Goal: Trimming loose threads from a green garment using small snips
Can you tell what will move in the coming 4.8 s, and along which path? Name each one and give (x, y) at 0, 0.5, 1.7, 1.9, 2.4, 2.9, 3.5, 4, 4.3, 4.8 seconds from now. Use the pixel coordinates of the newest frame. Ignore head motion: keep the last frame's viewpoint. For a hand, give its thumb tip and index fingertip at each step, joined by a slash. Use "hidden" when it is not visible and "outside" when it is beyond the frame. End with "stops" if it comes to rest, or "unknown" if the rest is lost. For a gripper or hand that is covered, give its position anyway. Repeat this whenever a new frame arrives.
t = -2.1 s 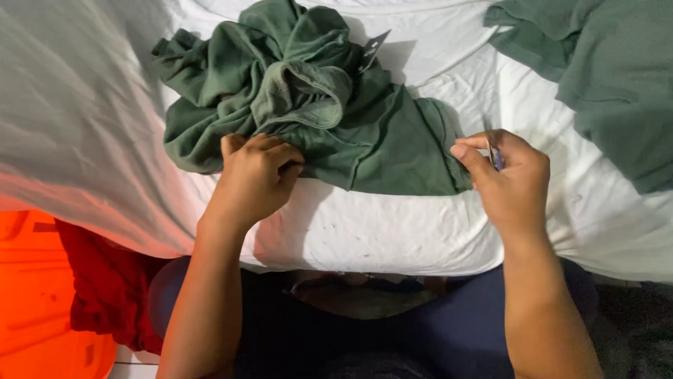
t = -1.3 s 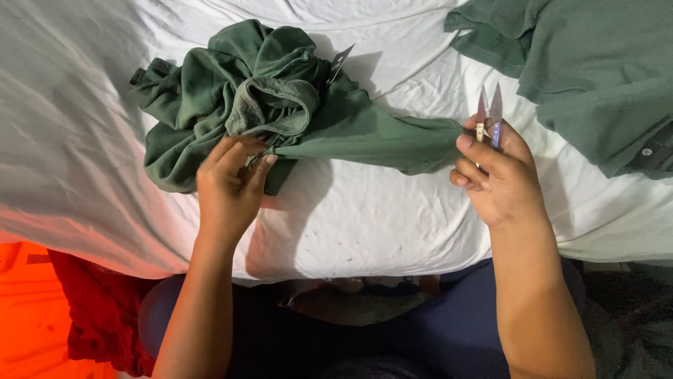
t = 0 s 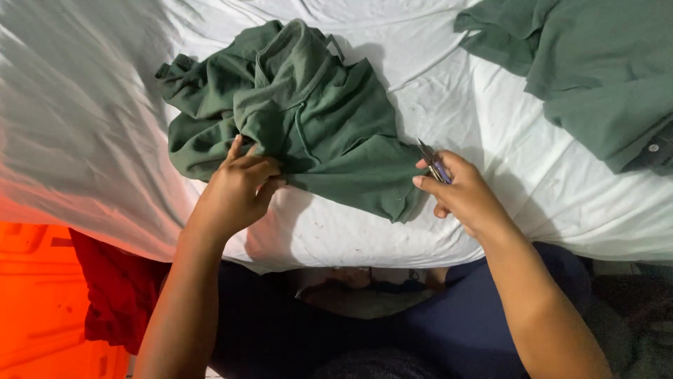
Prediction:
small purple thread snips: (434, 164) (463, 131) (432, 194) (406, 206) (434, 225) (420, 179) (418, 179) (444, 212) (418, 192) (440, 186)
left hand: (280, 180)/(279, 173) (289, 173)/(279, 172) (361, 213)/(371, 180) (362, 214)/(375, 187) (364, 221)/(375, 194) (376, 209)/(372, 196) (380, 199)/(378, 198) (380, 201)/(376, 203) (382, 218)/(376, 217) (376, 245)/(368, 249)
right hand: (416, 178)/(421, 161) (440, 146)/(437, 140) (409, 192)/(411, 202) (394, 217)/(396, 209) (408, 229)/(416, 235) (410, 180)/(414, 179) (414, 178)/(418, 177) (424, 214)/(423, 216) (405, 198)/(405, 190) (418, 194)/(418, 204)

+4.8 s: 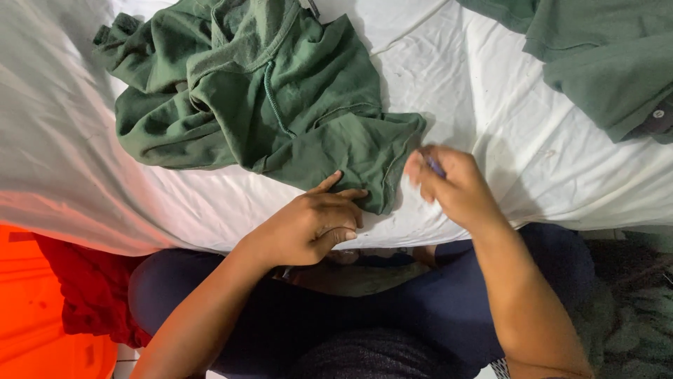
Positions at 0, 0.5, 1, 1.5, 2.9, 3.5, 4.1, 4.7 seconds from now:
small purple thread snips: (431, 163) (395, 173) (410, 183) (431, 223) (397, 167) (398, 132) (406, 81) (411, 79)
left hand: (361, 233)/(353, 237) (363, 265)/(356, 247) (366, 210)/(371, 195) (368, 208)/(368, 198) (356, 172)/(357, 172) (320, 182)/(321, 162) (363, 222)/(363, 187) (368, 225)/(360, 218)
right hand: (407, 173)/(407, 184) (388, 173)/(392, 165) (400, 188)/(399, 185) (402, 229)/(407, 235) (372, 169)/(372, 167) (382, 130)/(387, 127) (398, 95)/(399, 114) (400, 91)/(398, 101)

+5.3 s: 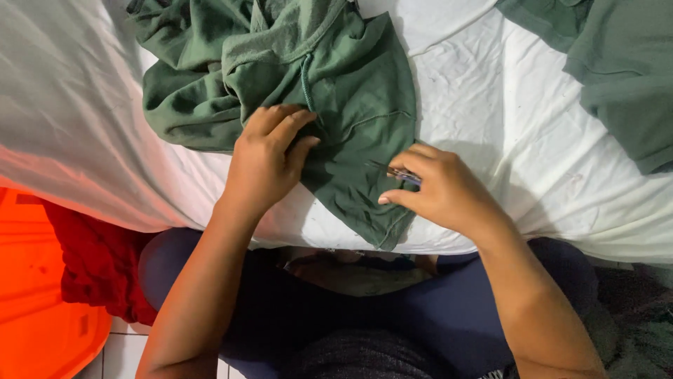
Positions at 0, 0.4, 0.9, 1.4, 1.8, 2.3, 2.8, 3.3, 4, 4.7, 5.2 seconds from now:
small purple thread snips: (400, 175) (438, 151) (436, 152) (455, 146) (455, 143) (421, 152) (384, 189) (400, 220) (350, 204) (402, 111) (388, 66)
left hand: (313, 135)/(315, 118) (312, 109)/(297, 99) (288, 99)/(281, 93) (342, 83)/(343, 78) (320, 88)/(344, 91) (323, 139)/(329, 129) (319, 152)/(326, 125) (292, 129)/(310, 119) (280, 130)/(294, 134) (295, 139)/(296, 115) (292, 138)/(291, 112)
right hand: (389, 199)/(392, 179) (420, 160)/(432, 143) (424, 163)/(431, 161) (433, 158)/(447, 160) (442, 156)/(446, 151) (417, 163)/(421, 147) (364, 194)/(368, 192) (374, 235)/(373, 240) (353, 197)/(348, 197) (383, 105)/(389, 106) (379, 66)/(382, 66)

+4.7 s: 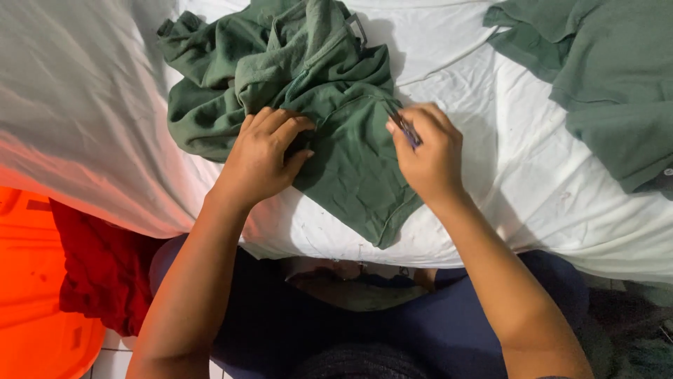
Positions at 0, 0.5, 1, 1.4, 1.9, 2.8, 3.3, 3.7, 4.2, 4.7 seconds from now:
crumpled green shirt: (298, 105) (295, 105) (296, 104) (297, 106) (295, 107) (303, 104) (303, 103) (290, 94) (306, 111) (307, 100)
small purple thread snips: (406, 128) (392, 89) (414, 136) (336, 133) (372, 160) (406, 147) (394, 231) (453, 159) (519, 156) (516, 127)
left hand: (308, 151)/(310, 129) (304, 151)/(305, 127) (291, 120)/(297, 112) (286, 120)/(279, 103) (264, 126)/(278, 103) (285, 123)/(294, 122) (283, 114)/(289, 116) (231, 94)/(235, 83) (199, 37)/(211, 22) (329, 162)/(336, 143)
right hand: (389, 122)/(395, 124) (384, 89)/(387, 89) (392, 137)/(396, 151) (335, 131)/(329, 121) (360, 160)/(365, 158) (397, 149)/(405, 146) (375, 250)/(382, 210) (427, 166)/(440, 153) (487, 151)/(477, 156) (488, 131)/(496, 125)

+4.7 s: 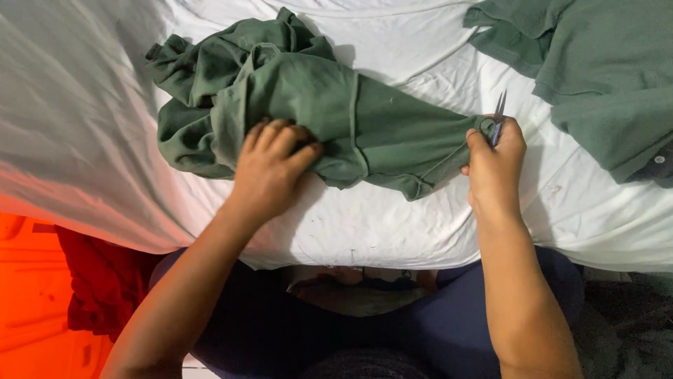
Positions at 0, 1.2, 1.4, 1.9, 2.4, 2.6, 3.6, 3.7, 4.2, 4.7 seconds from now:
small purple thread snips: (497, 123) (428, 125) (388, 115) (429, 86) (394, 109) (430, 102) (373, 185) (354, 227) (337, 312) (451, 172)
left hand: (314, 170)/(319, 151) (338, 184)/(330, 171) (338, 184)/(330, 171) (341, 184)/(330, 170) (340, 184)/(331, 169) (338, 182)/(330, 168) (340, 170)/(325, 157) (339, 167)/(323, 154) (333, 160)/(328, 148) (343, 187)/(313, 136)
right hand: (471, 130)/(478, 123) (409, 131)/(412, 139) (377, 123)/(381, 122) (409, 98)/(408, 104) (380, 109)/(381, 112) (412, 116)/(408, 121) (371, 186)/(364, 196) (369, 218)/(351, 221) (350, 288)/(334, 294) (436, 161)/(436, 155)

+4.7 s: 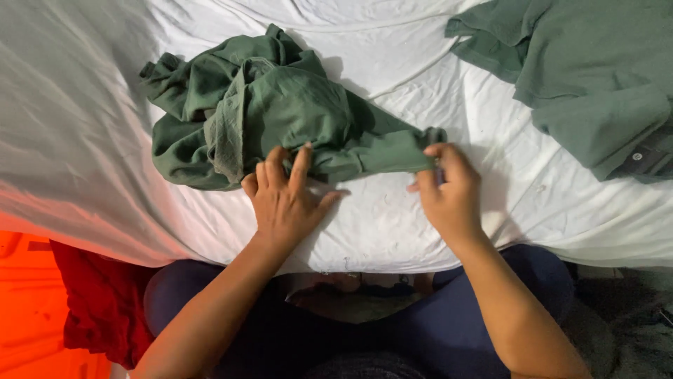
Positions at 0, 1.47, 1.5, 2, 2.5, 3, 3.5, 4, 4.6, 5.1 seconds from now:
small purple thread snips: (439, 174) (427, 182) (426, 183) (438, 172) (443, 163) (457, 153) (436, 180) (427, 166) (440, 157) (432, 175)
left hand: (335, 192)/(304, 143) (335, 156)/(331, 136) (336, 153)/(332, 133) (334, 130)/(329, 136) (345, 174)/(338, 155) (315, 147)/(314, 147) (303, 151)/(304, 145) (286, 154)/(289, 144) (304, 165)/(278, 135) (304, 168)/(289, 136)
right hand: (424, 164)/(424, 158) (421, 194)/(425, 181) (420, 193)/(424, 180) (425, 176)/(432, 170) (429, 166)/(429, 160) (435, 149)/(435, 156) (409, 165)/(402, 160) (402, 162)/(415, 151) (435, 168)/(428, 154) (395, 187)/(407, 151)

